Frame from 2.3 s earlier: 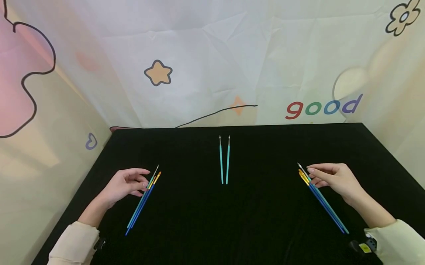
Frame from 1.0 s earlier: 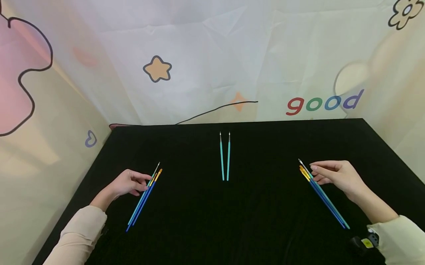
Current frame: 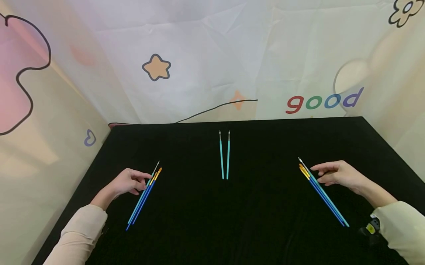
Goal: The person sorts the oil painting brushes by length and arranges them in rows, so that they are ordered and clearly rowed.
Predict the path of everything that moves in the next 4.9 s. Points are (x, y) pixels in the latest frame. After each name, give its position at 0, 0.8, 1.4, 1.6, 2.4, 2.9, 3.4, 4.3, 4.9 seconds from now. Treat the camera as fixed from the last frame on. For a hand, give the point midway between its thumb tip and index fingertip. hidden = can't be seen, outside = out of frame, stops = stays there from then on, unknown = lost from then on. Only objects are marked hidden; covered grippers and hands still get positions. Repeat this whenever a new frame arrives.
thick teal paintbrush: (323, 192) (323, 192) (329, 187) (329, 187) (327, 187) (331, 186) (335, 181) (334, 166) (326, 162)
right hand: (310, 171) (308, 175) (312, 174) (315, 175) (316, 178) (320, 179) (325, 174) (325, 159) (315, 156)

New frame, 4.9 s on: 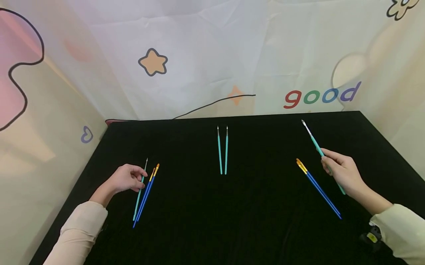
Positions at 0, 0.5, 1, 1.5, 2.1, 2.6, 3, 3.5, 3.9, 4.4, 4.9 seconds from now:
thin teal paintbrush: (140, 189) (138, 187) (137, 186) (141, 179) (147, 174) (155, 170) (161, 167) (169, 160) (174, 156) (179, 153) (186, 150)
thick teal paintbrush: (323, 157) (323, 158) (322, 159) (320, 162) (315, 160) (309, 158) (306, 156) (303, 156) stops
left hand: (153, 178) (152, 176) (151, 175) (154, 168) (159, 163) (166, 158) (171, 156) (177, 150) (181, 147) (186, 144) (192, 141)
right hand: (313, 151) (313, 152) (312, 154) (309, 155) (305, 153) (300, 151) (296, 149) stops

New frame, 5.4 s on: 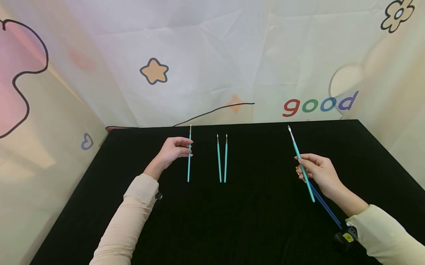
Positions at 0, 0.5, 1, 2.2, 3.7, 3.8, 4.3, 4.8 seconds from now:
thin teal paintbrush: (189, 154) (193, 152) (196, 153) (206, 152) (209, 157) stops
thick teal paintbrush: (301, 163) (301, 163) (300, 163) (301, 163) (288, 159) (286, 158) (274, 156) (264, 153)
left hand: (195, 145) (198, 144) (201, 145) (210, 146) (213, 150) stops
right hand: (292, 157) (292, 156) (292, 157) (292, 156) (281, 152) (278, 151) (268, 149) (259, 147)

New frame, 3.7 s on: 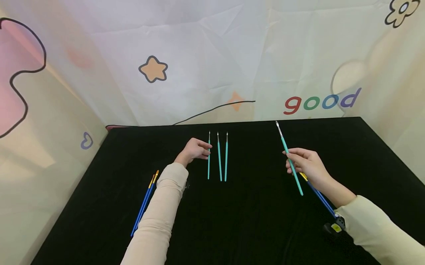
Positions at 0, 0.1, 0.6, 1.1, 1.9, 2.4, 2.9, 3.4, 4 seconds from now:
thick teal paintbrush: (289, 158) (287, 157) (274, 155) (264, 151) (254, 152) (250, 151) (246, 151) (242, 152) (239, 154)
right hand: (282, 151) (279, 150) (269, 148) (260, 146) (250, 146) (248, 146) (244, 147) (240, 148) (238, 150)

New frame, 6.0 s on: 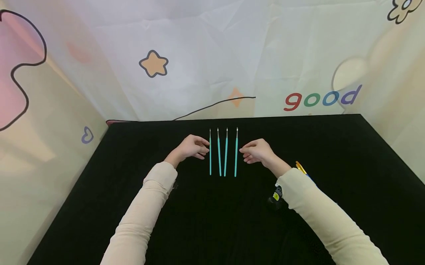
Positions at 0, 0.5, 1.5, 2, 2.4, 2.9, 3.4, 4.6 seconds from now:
left hand: (211, 147) (207, 148) (198, 156) (193, 158) (187, 159) (181, 164) (174, 167) (160, 175)
right hand: (242, 149) (246, 149) (259, 153) (264, 155) (270, 156) (275, 159) (282, 162) (296, 166)

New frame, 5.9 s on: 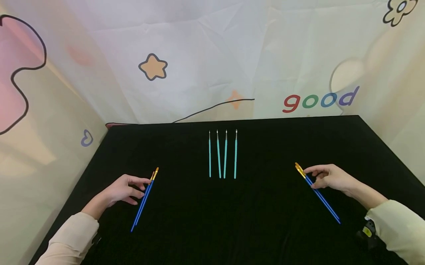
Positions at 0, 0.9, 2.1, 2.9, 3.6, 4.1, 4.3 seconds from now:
blue paintbrush with gold ferrule: (318, 191) (318, 190) (321, 190) (320, 186) (319, 184) (323, 182) (323, 182)
right hand: (304, 175) (304, 174) (308, 180) (309, 177) (308, 174) (312, 173) (313, 172)

